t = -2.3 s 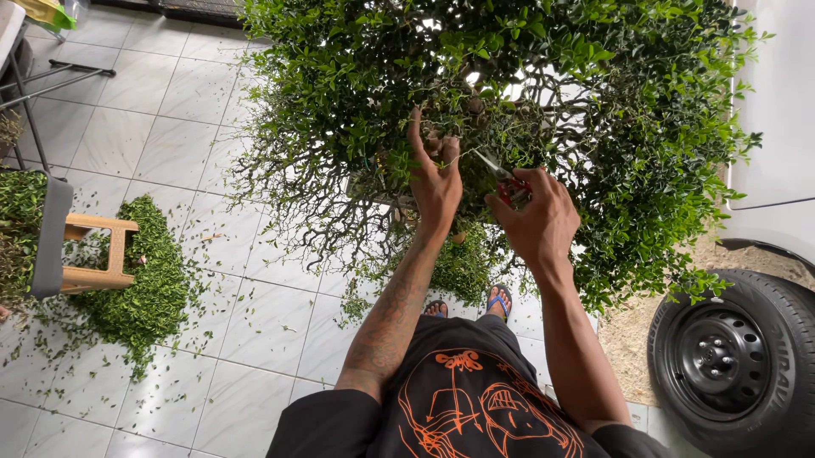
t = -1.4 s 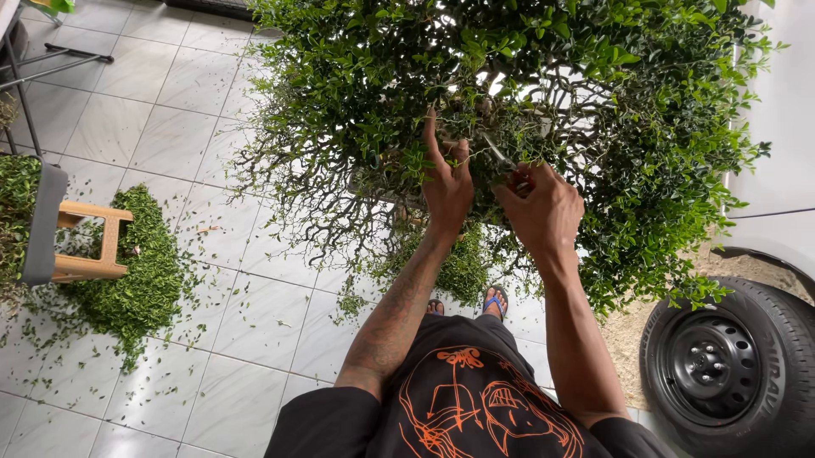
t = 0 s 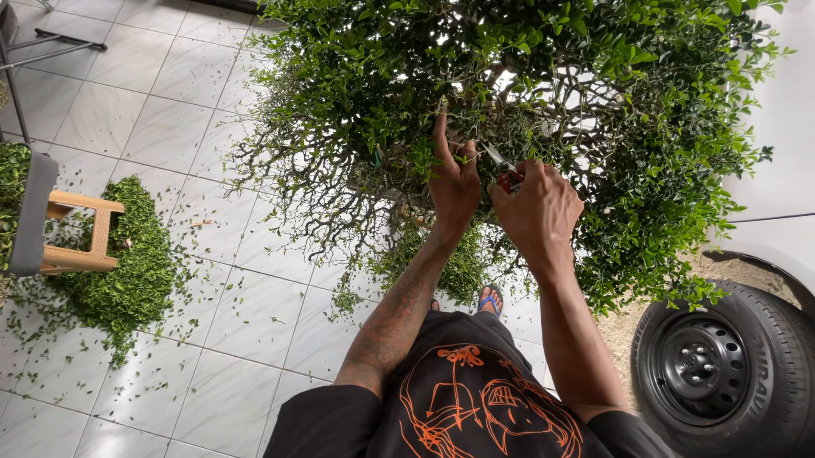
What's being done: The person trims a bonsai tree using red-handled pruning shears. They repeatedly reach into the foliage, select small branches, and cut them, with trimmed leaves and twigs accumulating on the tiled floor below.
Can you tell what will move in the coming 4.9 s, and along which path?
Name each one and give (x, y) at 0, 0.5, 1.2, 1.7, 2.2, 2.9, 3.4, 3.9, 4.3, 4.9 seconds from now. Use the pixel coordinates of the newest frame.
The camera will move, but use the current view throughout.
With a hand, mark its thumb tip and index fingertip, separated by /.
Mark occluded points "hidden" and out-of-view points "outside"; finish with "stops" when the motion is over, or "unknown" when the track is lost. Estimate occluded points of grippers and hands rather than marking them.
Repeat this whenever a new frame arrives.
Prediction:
red-handled pruning shears: (504, 169) (504, 167) (505, 179) (504, 189) (500, 189) (497, 189) (495, 192) (498, 187) (501, 184) (520, 200)
right hand: (497, 185)/(522, 169) (496, 180)/(518, 170) (489, 186)/(508, 182) (510, 167)/(500, 206) (506, 166)/(493, 193) (499, 168)/(503, 184) (503, 170)/(488, 188) (508, 166)/(480, 189) (511, 166)/(480, 183) (524, 187)/(504, 193)

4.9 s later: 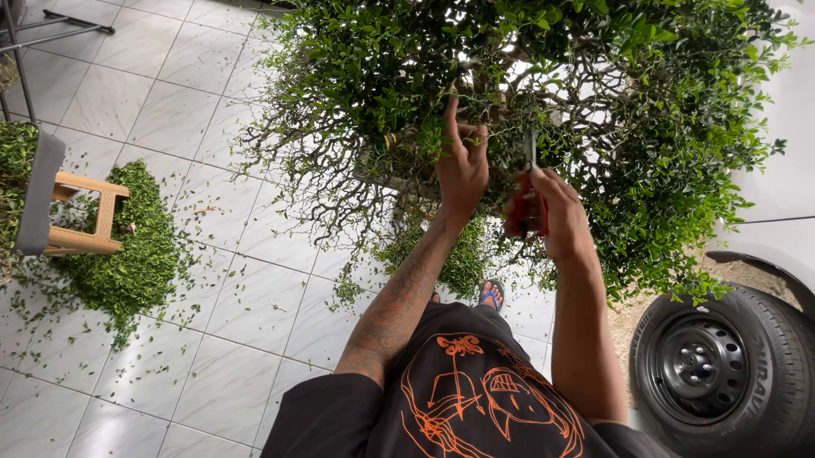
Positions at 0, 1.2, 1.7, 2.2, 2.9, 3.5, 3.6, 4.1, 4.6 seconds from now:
red-handled pruning shears: (530, 184) (552, 191) (537, 189) (526, 185) (523, 184) (533, 182) (532, 184) (525, 188) (523, 186)
left hand: (481, 132)/(454, 101) (514, 155)/(494, 150) (492, 161)/(484, 160) stops
right hand: (535, 171)/(514, 178) (537, 207)/(566, 196) (519, 202)/(542, 187) (508, 198)/(533, 181) (503, 198)/(528, 186) (513, 195)/(541, 184) (514, 200)/(541, 187) (507, 201)/(532, 190) (507, 201)/(531, 186)

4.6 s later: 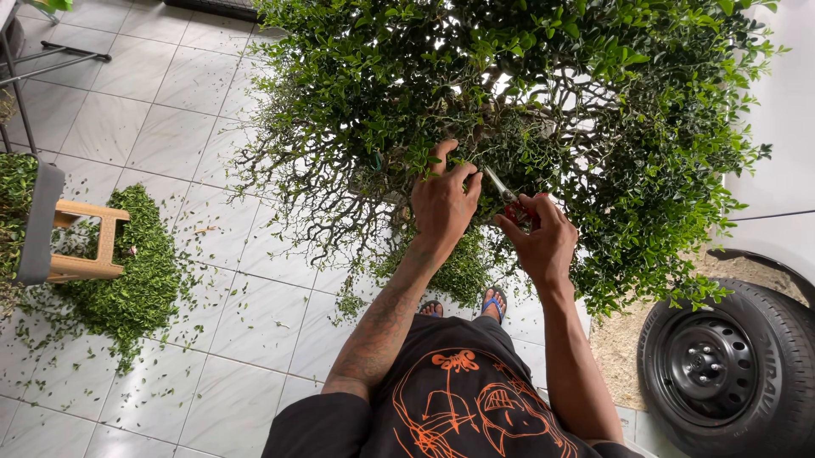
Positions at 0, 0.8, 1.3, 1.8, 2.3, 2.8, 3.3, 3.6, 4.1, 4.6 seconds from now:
red-handled pruning shears: (512, 201) (523, 194) (518, 188) (526, 197) (516, 201) (513, 202) (514, 204) (523, 214) (533, 222) (532, 225)
left hand: (479, 175)/(473, 172) (479, 177)/(473, 174) (478, 175)/(475, 171) (478, 174)/(476, 172) (475, 174)/(472, 172) (476, 174)/(472, 172) (475, 176)/(474, 173) (485, 178)/(489, 170) (488, 171)/(487, 173) (480, 172)/(477, 172)
right hand: (497, 216)/(520, 201) (508, 214)/(535, 191) (506, 208)/(527, 185) (512, 213)/(539, 197) (505, 221)/(528, 200) (497, 220)/(521, 199) (495, 222)/(519, 207) (505, 231)/(529, 216) (511, 238)/(538, 222) (509, 242)/(537, 224)

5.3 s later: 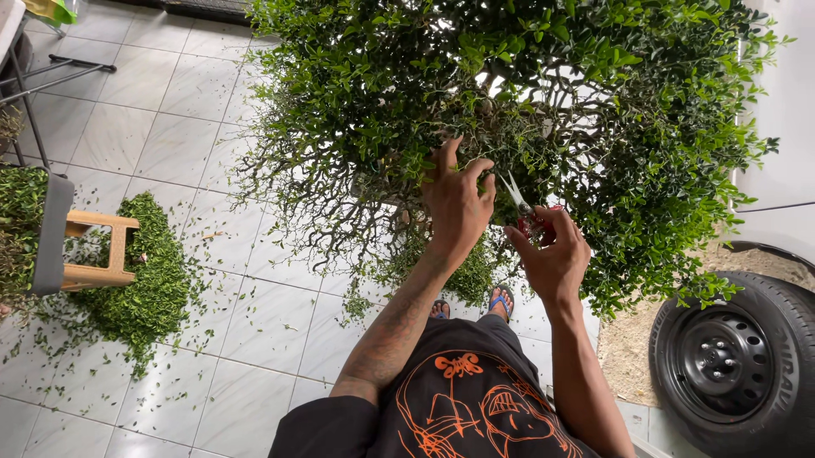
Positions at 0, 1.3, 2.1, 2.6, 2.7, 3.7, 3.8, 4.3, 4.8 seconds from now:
red-handled pruning shears: (526, 212) (524, 214) (517, 219) (534, 214) (529, 213) (503, 214) (503, 214) (508, 216) (516, 221)
left hand: (488, 178)/(488, 171) (474, 185)/(484, 164) (475, 181)/(474, 181) (483, 186)/(481, 174) (482, 185)/(480, 176) (473, 175)/(470, 175) stops
right hand: (506, 228)/(533, 210) (504, 232)/(529, 210) (501, 235)/(526, 218) (515, 228)/(539, 212) (509, 231)/(535, 213) (487, 231)/(510, 216) (486, 229)/(510, 215) (492, 232)/(518, 217) (502, 236)/(525, 222)

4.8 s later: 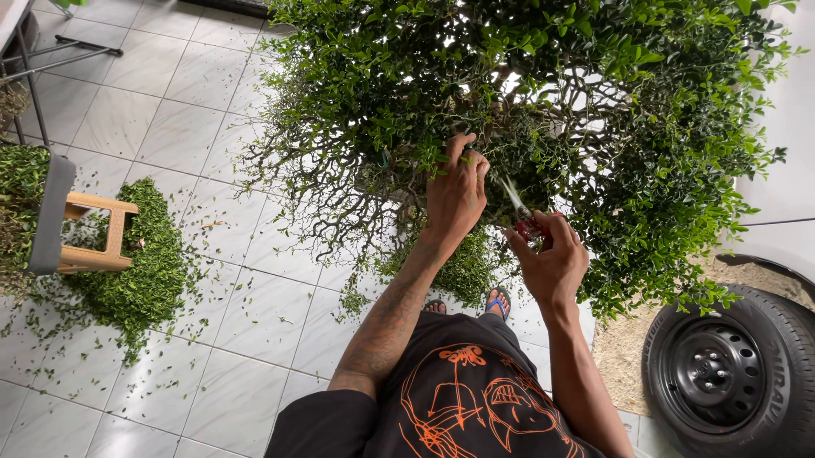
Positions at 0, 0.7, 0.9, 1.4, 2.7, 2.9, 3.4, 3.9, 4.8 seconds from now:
red-handled pruning shears: (525, 218) (515, 213) (514, 211) (518, 214) (513, 209) (512, 207) (513, 209) (530, 209) (534, 214)

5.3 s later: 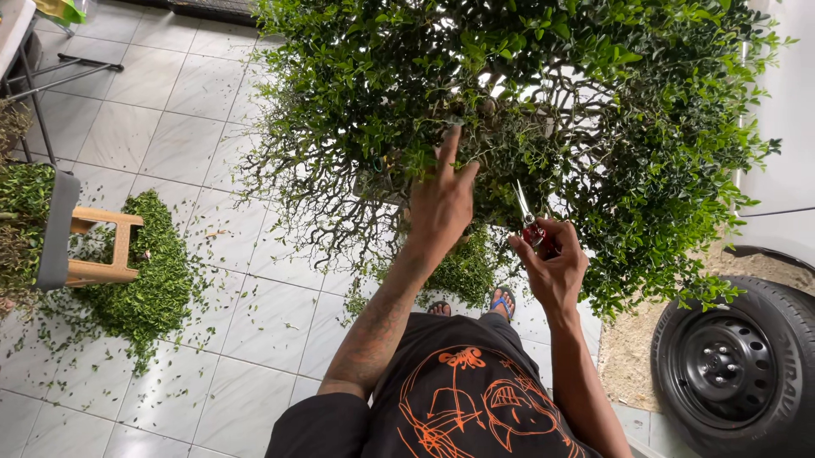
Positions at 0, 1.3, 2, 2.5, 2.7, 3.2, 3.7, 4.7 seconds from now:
red-handled pruning shears: (530, 224) (515, 207) (518, 216) (511, 215) (518, 196) (524, 187) (535, 190) (516, 194)
left hand: (459, 184)/(470, 174) (472, 191)/(474, 187) (469, 194)/(469, 191) (469, 193)/(471, 179) (470, 192)/(470, 179) (467, 194)/(464, 154) (495, 203)/(468, 147) (450, 163)/(458, 151)
right hand: (510, 239)/(537, 223) (502, 225)/(519, 200) (510, 239)/(528, 211) (502, 237)/(523, 212) (505, 214)/(530, 189) (518, 202)/(530, 176) (524, 209)/(551, 187) (505, 214)/(525, 197)

